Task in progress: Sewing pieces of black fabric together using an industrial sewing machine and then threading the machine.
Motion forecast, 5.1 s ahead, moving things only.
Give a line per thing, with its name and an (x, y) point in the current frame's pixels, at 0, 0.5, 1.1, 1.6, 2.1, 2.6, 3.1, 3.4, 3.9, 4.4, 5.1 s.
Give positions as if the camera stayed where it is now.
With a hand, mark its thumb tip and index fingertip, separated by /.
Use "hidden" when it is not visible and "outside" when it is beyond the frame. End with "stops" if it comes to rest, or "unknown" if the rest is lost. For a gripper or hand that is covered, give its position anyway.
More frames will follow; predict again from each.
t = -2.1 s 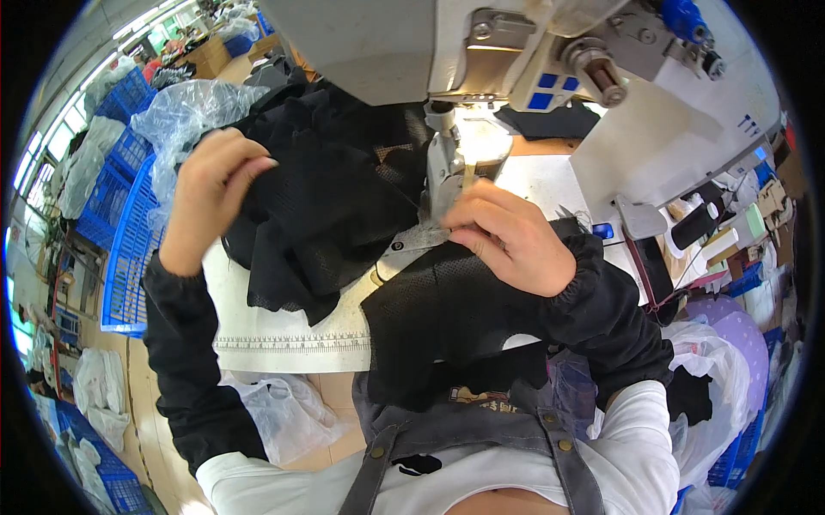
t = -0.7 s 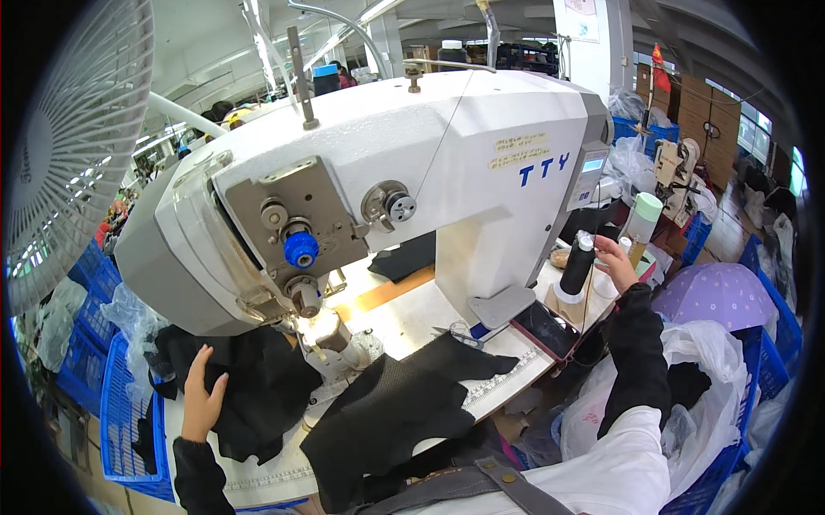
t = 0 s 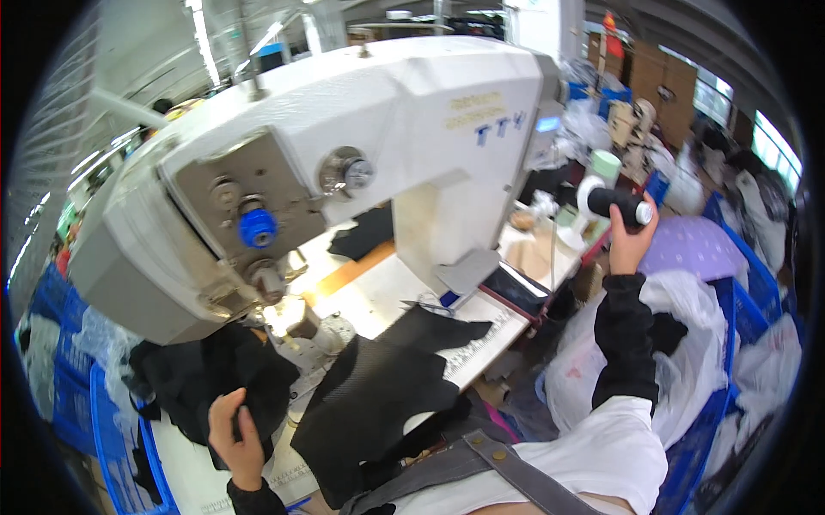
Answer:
black thread spool with white core: (614, 205) (610, 158) outside hidden hidden hidden (343, 37) stops
left hand: (237, 411)/(235, 397) (359, 371)/(346, 285) (261, 159)/(317, 119) outside outside outside outside outside outside outside outside
right hand: (612, 207)/(641, 193) (675, 176)/(655, 95) outside (336, 16)/outside (333, 57)/(347, 22) (338, 23)/(327, 10) outside outside outside outside outside

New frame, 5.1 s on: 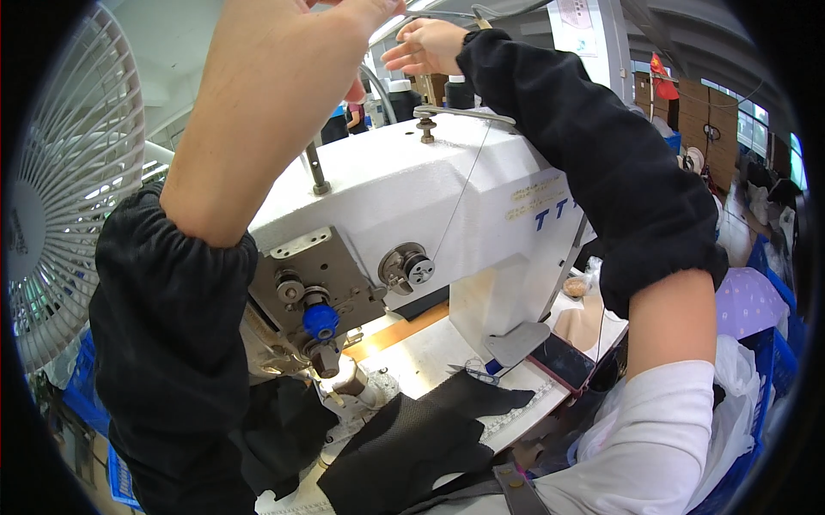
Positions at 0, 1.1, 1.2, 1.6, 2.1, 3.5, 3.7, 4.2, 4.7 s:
strand of black thread: (404, 19) (388, 17) (388, 17) (386, 17) (382, 16) (382, 17) (381, 17) (379, 15) hidden
left hand: outside/(387, 17) outside/(384, 2) outside/(378, 1) (381, 1)/(378, 4) outside/(377, 2) outside/(369, 8) outside/(377, 7) (377, 1)/(372, 2) (373, 9)/(370, 4)
right hand: (399, 35)/(392, 39) (387, 16)/(379, 26) (387, 16)/(378, 25) (384, 17)/(371, 24) (375, 16)/(362, 21) (377, 19)/(362, 26) (376, 19)/(360, 27) (376, 17)/(361, 25) (372, 13)/(356, 20)

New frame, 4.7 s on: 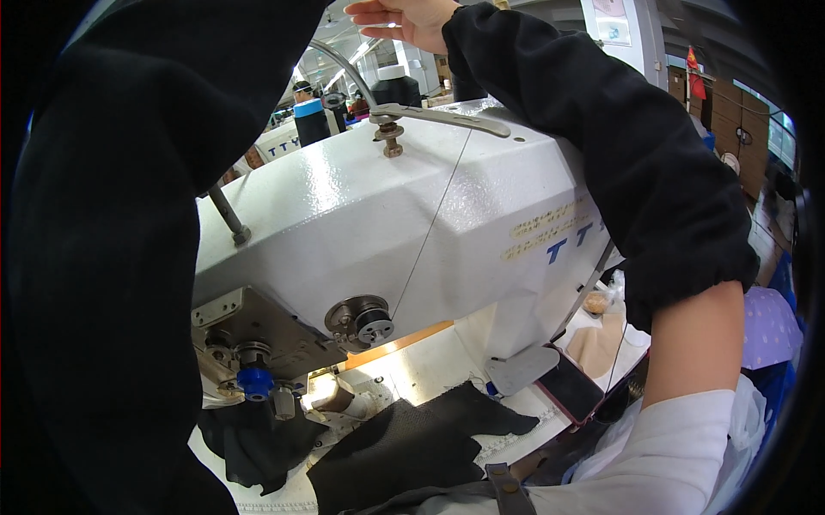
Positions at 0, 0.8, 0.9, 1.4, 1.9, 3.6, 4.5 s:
strand of black thread: hidden hidden hidden (170, 68) (221, 91) (213, 79) (204, 86)
left hand: outside outside outside (147, 122)/(164, 126) (216, 139)/(245, 113) (188, 110)/(229, 99) (163, 120)/(222, 99)
right hand: outside outside outside (188, 55)/(208, 59) (207, 27)/(233, 20) (217, 51)/(255, 40) (207, 62)/(231, 49)

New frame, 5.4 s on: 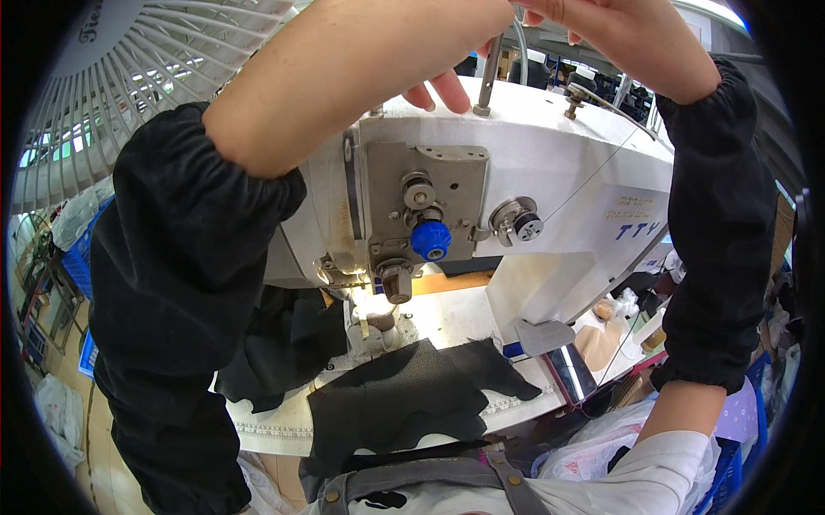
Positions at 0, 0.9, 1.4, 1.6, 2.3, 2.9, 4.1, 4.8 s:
strand of black thread: (511, 6) (489, 61) (488, 54) (488, 52) (488, 48) (490, 57) (484, 51) (483, 50)
left hand: (497, 21)/(486, 46) (488, 67)/(461, 93) (482, 69)/(458, 94) (469, 66)/(450, 89) (460, 52)/(461, 61) (475, 63)/(448, 89) (464, 46)/(451, 66) (456, 59)/(445, 84)
right hand: (515, 3)/(518, 1) (513, 65)/(506, 45) (498, 48)/(500, 57) (491, 47)/(495, 68) (489, 46)/(497, 66) (478, 46)/(479, 68) (495, 48)/(491, 73) (484, 46)/(477, 76)

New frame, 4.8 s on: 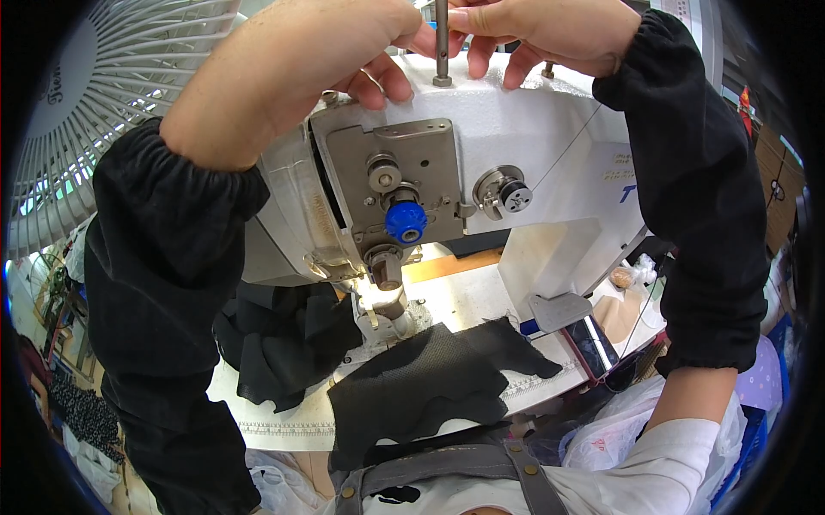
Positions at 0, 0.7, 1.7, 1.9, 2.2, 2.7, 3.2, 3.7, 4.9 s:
strand of black thread: (441, 22) (440, 30) (470, 26) (493, 28) (488, 35) (476, 53) (459, 79) (451, 97) (455, 116)
left hand: (412, 35)/(410, 63) (432, 26)/(423, 62) (446, 82)/(430, 63) (471, 71)/(451, 57) (495, 95)/(488, 76) (466, 147)/(438, 145) (401, 137)/(407, 105) (404, 173)/(387, 161) (421, 160)/(409, 146)
right hand: (442, 17)/(442, 49) (444, 32)/(447, 64) (459, 29)/(457, 40) (482, 27)/(476, 38) (538, 22)/(530, 18) (540, 83)/(527, 74) (479, 75)/(471, 68) (471, 88)/(466, 78) (479, 113)/(478, 103)

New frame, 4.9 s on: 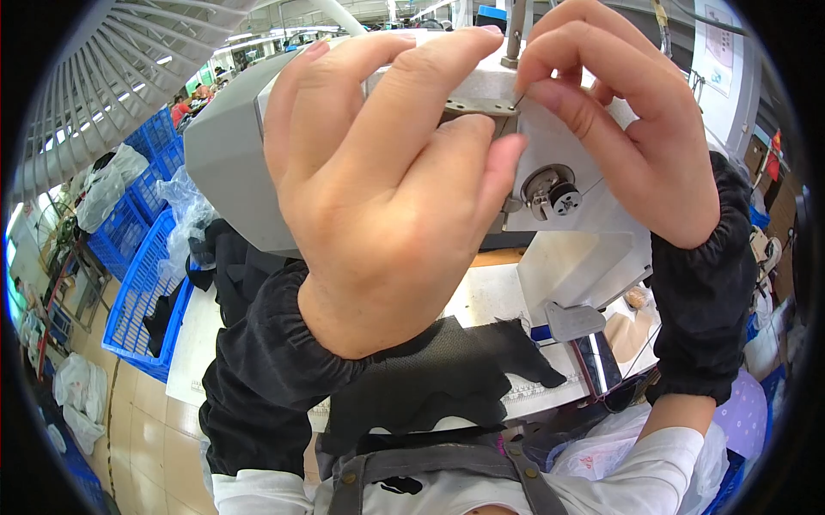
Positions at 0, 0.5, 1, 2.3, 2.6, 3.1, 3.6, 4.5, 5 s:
strand of black thread: (520, 102) (511, 93) (479, 66) (467, 71) (466, 77) (475, 81) (454, 96) (482, 100) (494, 102)
left hand: (474, 143)/(466, 125) (496, 156)/(483, 128) (422, 107)/(424, 73) (402, 125)/(432, 89) (401, 120)/(431, 80) (397, 122)/(436, 86) (422, 122)/(410, 95) (357, 121)/(439, 93) (378, 126)/(440, 92)
right hand: (545, 103)/(547, 92) (540, 84)/(509, 76) (540, 87)/(526, 75) (512, 61)/(496, 55) (515, 66)/(498, 64) (524, 68)/(506, 61) (499, 91)/(481, 86) (525, 97)/(506, 90) (534, 109)/(521, 94)

